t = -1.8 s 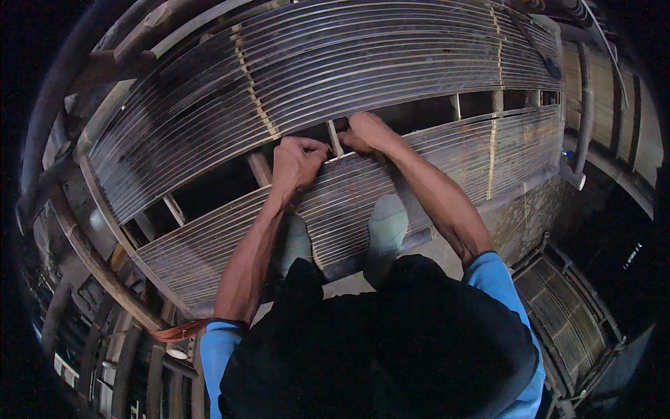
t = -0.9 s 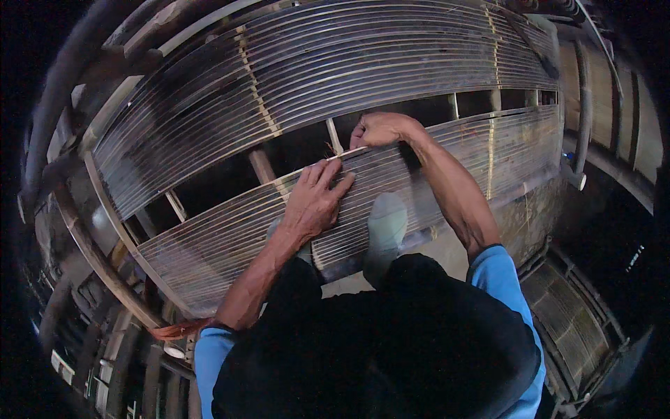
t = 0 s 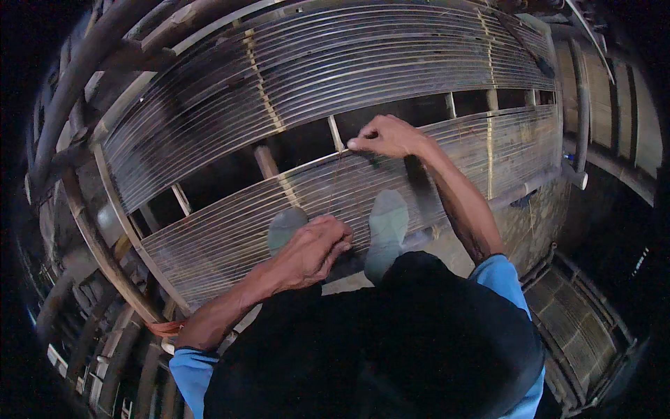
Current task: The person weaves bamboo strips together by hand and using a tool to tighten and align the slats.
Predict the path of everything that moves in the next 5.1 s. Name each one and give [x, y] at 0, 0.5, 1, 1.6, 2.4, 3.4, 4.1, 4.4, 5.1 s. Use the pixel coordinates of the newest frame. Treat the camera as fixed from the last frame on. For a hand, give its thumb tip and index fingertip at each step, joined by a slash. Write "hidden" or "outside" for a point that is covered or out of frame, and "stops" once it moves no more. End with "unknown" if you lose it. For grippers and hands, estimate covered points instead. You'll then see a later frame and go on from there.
thin red string: [338, 183] [325, 208] [320, 206] hidden hidden hidden hidden hidden hidden
thin red string: hidden hidden hidden [447, 132] [381, 107] [441, 127] [449, 162] [454, 166] [445, 125]
left hand: [348, 244]/[348, 237] [336, 254]/[338, 247] [321, 266]/[329, 257] [363, 224]/[376, 199] [367, 122]/[368, 127] [436, 109]/[431, 113] [424, 95]/[423, 102] [440, 100]/[437, 108] [440, 109]/[441, 122]
right hand: [356, 148]/[365, 145] [325, 203]/[328, 185] [338, 205]/[341, 190] [462, 136]/[466, 137] [515, 132]/[507, 119] [532, 174]/[525, 176] [534, 416]/[531, 410] [509, 328]/[516, 325] [454, 134]/[456, 133]

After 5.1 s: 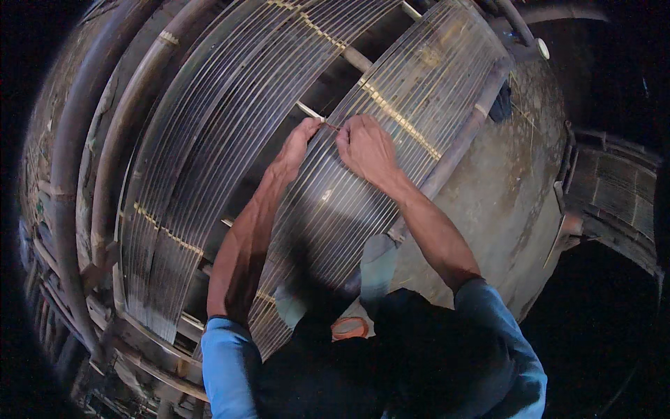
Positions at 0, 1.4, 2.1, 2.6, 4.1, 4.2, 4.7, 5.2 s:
thin red string: [334, 127] [364, 148] [358, 154] hidden hidden hidden hidden hidden
left hand: [315, 119]/[332, 125] [319, 146]/[309, 144] [287, 257]/[288, 238] [206, 199]/[203, 203] [382, 94]/[369, 64] [376, 92]/[356, 68] [378, 94]/[360, 71] [377, 95]/[360, 73]
right hand: [342, 133]/[346, 129] [500, 218]/[495, 225] [492, 192]/[500, 179] [418, 59]/[427, 44] [500, 6]/outside [532, 15]/outside outside [492, 12]/[491, 4]

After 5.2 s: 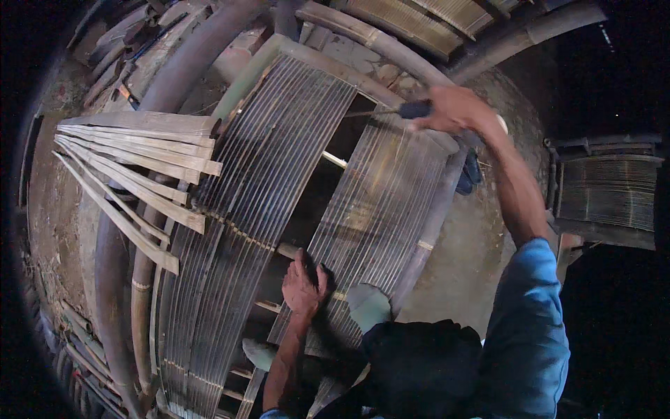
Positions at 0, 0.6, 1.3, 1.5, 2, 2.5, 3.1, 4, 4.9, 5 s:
knife with dark handle: [389, 111] [347, 94] [289, 91] stops
thin red string: hidden hidden hidden [373, 195] [358, 215] [323, 162] [332, 150] [398, 187] [353, 174] [374, 176]
left hand: [317, 266]/[298, 249] [317, 262]/[293, 244] [319, 261]/[295, 245] [339, 247]/[321, 230] [392, 235]/[387, 219] [294, 232]/[288, 231] [334, 187]/[337, 171] [314, 177]/[322, 166] [320, 174]/[331, 168] [326, 178]/[339, 169]
right hand: [419, 129]/[420, 108] [352, 150]/[360, 133] [360, 189]/[366, 172] [371, 204]/[376, 195] [357, 210]/[354, 202] [356, 141]/[348, 132] [353, 164]/[353, 157] [607, 292]/[599, 282] [363, 181]/[366, 174] [391, 183]/[391, 180]

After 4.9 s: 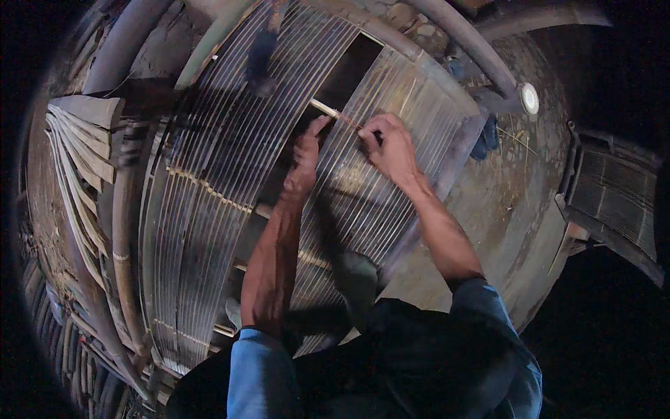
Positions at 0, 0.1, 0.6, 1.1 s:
thin red string: [354, 125] [379, 130] [382, 134] [354, 123]
left hand: [318, 122]/[332, 115] [322, 127]/[340, 117] [323, 118]/[339, 117] [329, 124]/[342, 126]
right hand: [365, 135]/[370, 127] [399, 140]/[399, 136] [391, 129]/[407, 104] [360, 129]/[367, 126]

